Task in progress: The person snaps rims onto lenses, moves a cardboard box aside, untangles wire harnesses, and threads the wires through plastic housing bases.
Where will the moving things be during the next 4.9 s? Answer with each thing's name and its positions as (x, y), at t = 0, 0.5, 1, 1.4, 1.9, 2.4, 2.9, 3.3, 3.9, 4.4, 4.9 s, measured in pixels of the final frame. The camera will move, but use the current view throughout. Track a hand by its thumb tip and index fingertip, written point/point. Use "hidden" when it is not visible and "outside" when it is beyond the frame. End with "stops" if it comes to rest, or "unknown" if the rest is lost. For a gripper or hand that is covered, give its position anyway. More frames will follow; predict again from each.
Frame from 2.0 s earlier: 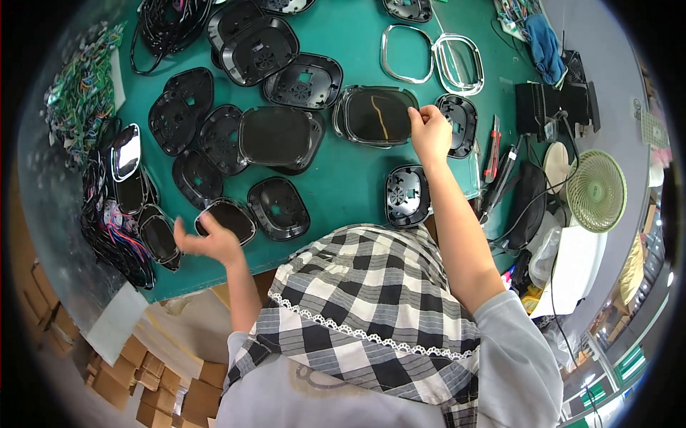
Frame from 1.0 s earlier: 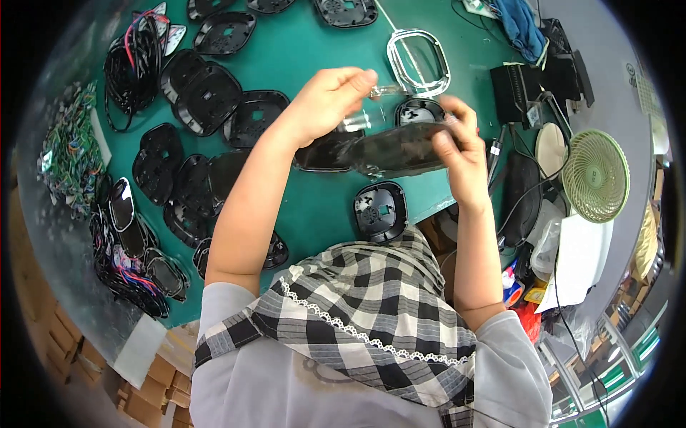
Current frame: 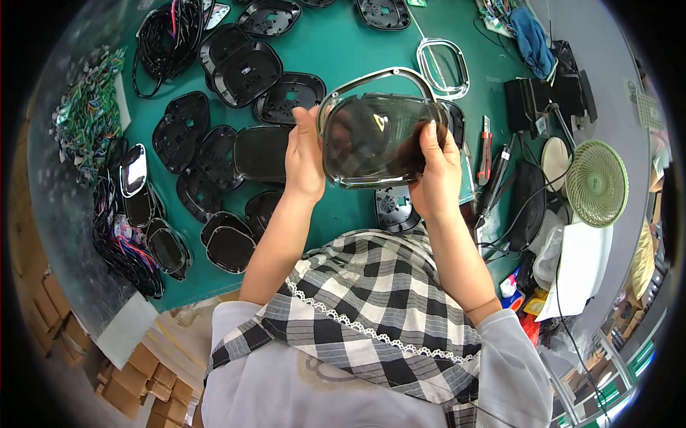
dark tinted lens: (381, 139) (380, 134) (358, 138) (242, 237) (236, 207) (214, 230) stops
chrome rim: (379, 126) (380, 130) (361, 135) (242, 237) (236, 207) (214, 230) stops
dark tinted lens: (355, 132) (355, 132) (355, 132) (355, 132) (380, 125) (408, 134) (437, 144) (445, 109) (424, 111) (415, 110) (358, 135)
chrome rim: (443, 67) (443, 67) (443, 67) (443, 67) (443, 67) (443, 67) (417, 56) (436, 106) (417, 112) (412, 110) (357, 134)
left hand: (304, 113)/(352, 116) (346, 124)/(339, 124) (326, 127)/(310, 128) (218, 248)/(218, 240) (217, 220)/(209, 225) (326, 92)/(323, 82) (387, 57)/(378, 48) (345, 93)/(379, 101) (372, 97)/(366, 91) (365, 90)/(350, 94) (320, 124)/(312, 118)
right hand: (432, 124)/(418, 123) (421, 119)/(417, 109) (387, 127)/(389, 123) (347, 176)/(346, 167) (410, 126)/(419, 130) (437, 131)/(439, 129) (465, 145)/(455, 137) (469, 115)/(458, 107) (444, 118)/(455, 97) (423, 112)/(434, 102) (392, 123)/(400, 107)

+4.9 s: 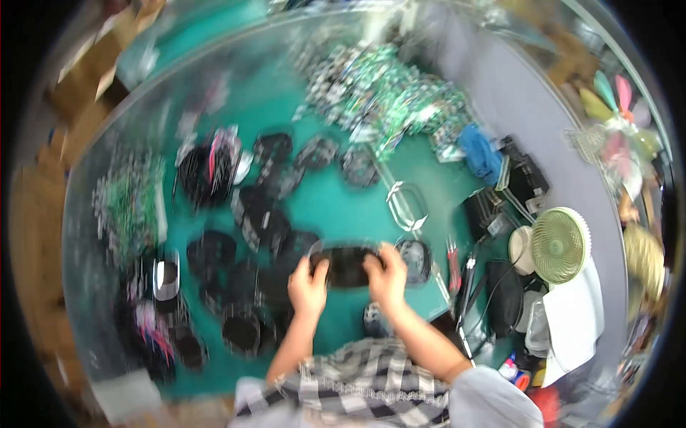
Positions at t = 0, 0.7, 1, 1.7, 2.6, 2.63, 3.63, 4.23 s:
dark tinted lens: (346, 265) (214, 301) stops
chrome rim: (346, 265) (214, 301) (216, 300) stops
dark tinted lens: (274, 287) (274, 287) (274, 287) (274, 287) (274, 287) (274, 287) (337, 258) (334, 277)
chrome rim: (407, 205) (407, 205) (407, 205) (411, 201) (328, 298) (328, 300) (255, 285) (332, 277)
left hand: (324, 261)/(318, 258) (206, 312)/(206, 309) (212, 311)/(195, 310) (270, 267)/(257, 256) (307, 294)/(285, 272) (311, 299)/(293, 281) (234, 295)/(247, 302) (294, 276)/(318, 271)
right hand: (370, 258)/(374, 246) (370, 275)/(368, 268) (408, 247)/(411, 240) (401, 220)/(406, 220) (354, 291)/(349, 283) (353, 291)/(347, 284) (367, 251)/(368, 243) (366, 256)/(369, 260)

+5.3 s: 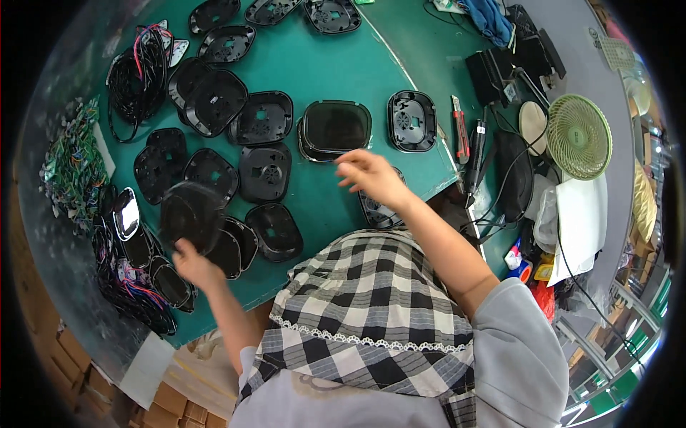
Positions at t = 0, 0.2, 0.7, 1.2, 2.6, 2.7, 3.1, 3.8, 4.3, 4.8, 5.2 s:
dark tinted lens: (193, 217) (166, 243) (159, 264) stops
chrome rim: (193, 217) (166, 243) (159, 264) stops
dark tinted lens: (337, 126) (337, 126) (336, 126) (323, 140) (363, 155) (366, 157) (386, 143) (291, 209) (291, 214) (293, 218) (300, 243)
chrome rim: (412, 121) (412, 121) (412, 121) (412, 121) (412, 121) (412, 121) (341, 179) (282, 221) (280, 225) (279, 233) (287, 253)
black plastic housing base: (412, 120) (412, 120) (412, 120) (412, 120) (370, 174) (369, 175) (374, 154) (318, 179) stops
left hand: (183, 238)/(189, 237) (162, 263)/(160, 262) (270, 211)/(249, 196) (306, 155)/(284, 143) (291, 214)/(274, 198) (295, 214)/(286, 199) (338, 171)/(328, 167) (242, 206)/(275, 178) (269, 204)/(273, 191) (274, 213)/(272, 200) (279, 241)/(277, 246)
right hand: (341, 171)/(338, 164) (365, 150)/(369, 141) (367, 112)/(371, 112) (339, 139)/(346, 128) (402, 136)/(400, 134) (401, 141)/(397, 140) (412, 142)/(404, 136) (340, 172)/(330, 163) (328, 172)/(325, 165) (322, 196)/(323, 168) (321, 234)/(319, 219)

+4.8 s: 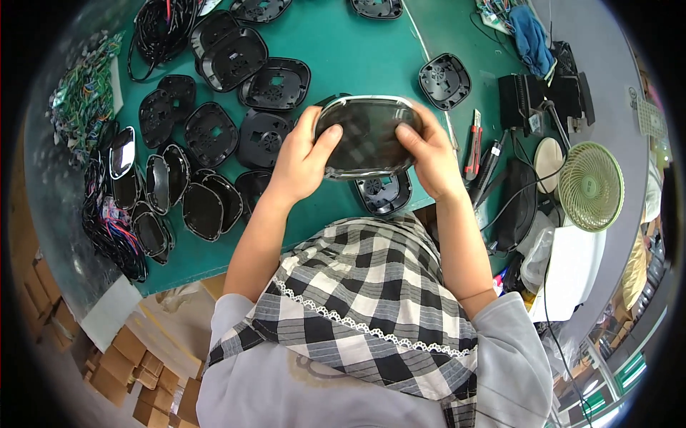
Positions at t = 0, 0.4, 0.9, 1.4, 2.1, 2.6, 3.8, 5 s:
dark tinted lens: (203, 212) (203, 212) (203, 212) (203, 212) (203, 212) (216, 185) (174, 119) (203, 88)
chrome rim: (203, 212) (203, 212) (203, 212) (203, 212) (203, 212) (216, 185) (174, 119) (203, 88)
dark tinted lens: (367, 136) (351, 178) (334, 162) (183, 146) (183, 141) (145, 167) (145, 167) (156, 200)
chrome rim: (367, 136) (351, 178) (335, 162) (182, 147) (184, 141) (145, 167) (145, 167) (156, 200)
dark tinted lens: (327, 120) (327, 120) (327, 120) (327, 120) (377, 119) (427, 185) (536, 60) (555, 65)
black plastic housing base: (252, 194) (252, 194) (252, 194) (252, 194) (252, 194) (317, 191) (215, 75) (263, 60)
left hand: (337, 128)/(332, 118) (322, 172)/(314, 180) (306, 160)/(298, 160) (157, 165)/(160, 164) (162, 155)/(161, 151) (279, 209)/(281, 189) (275, 100)/(260, 68) (163, 201)/(146, 209)
right hand: (398, 125)/(400, 98) (374, 174)/(375, 157) (358, 157)/(368, 142) (415, 120)/(418, 115) (408, 110)/(420, 108) (433, 185)/(430, 187) (528, 62)/(514, 50) (225, 116)/(246, 80)

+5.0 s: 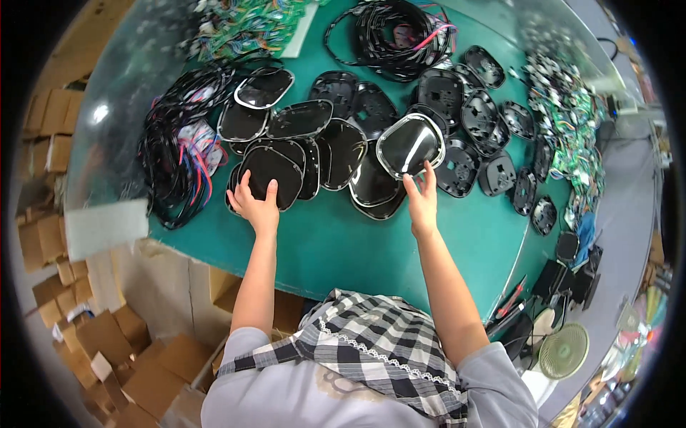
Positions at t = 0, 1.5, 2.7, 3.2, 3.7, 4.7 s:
dark tinted lens: (411, 146) (420, 176) stops
chrome rim: (411, 146) (420, 176) stops
dark tinted lens: (272, 177) (296, 173) stops
chrome rim: (272, 177) (296, 173) stops
coiled black wire harness bundle: (394, 39) (401, 32) outside (624, 359) (443, 318) (450, 264)
left hand: (275, 183)/(248, 173) (376, 18)/(384, 25) unknown
right hand: (405, 177)/(427, 163) (478, 175)/(478, 171) unknown

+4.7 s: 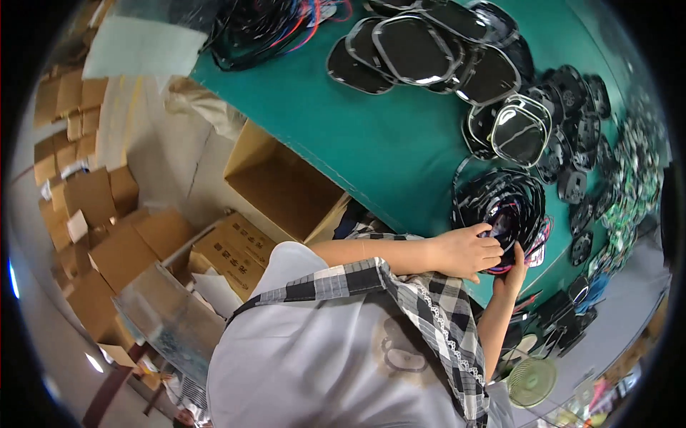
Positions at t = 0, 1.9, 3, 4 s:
coiled black wire harness bundle: (499, 214) (551, 202) stops
open cardboard box: (285, 184) (194, 202) (196, 161) (195, 200)
left hand: (483, 278)/(497, 259) (141, 317)/(144, 315) (170, 198)/(176, 185) (124, 266)/(125, 277)
right hand: (517, 245)/(518, 237) (564, 222)/(557, 214) (555, 222)/(554, 221) (552, 223)/(553, 224)

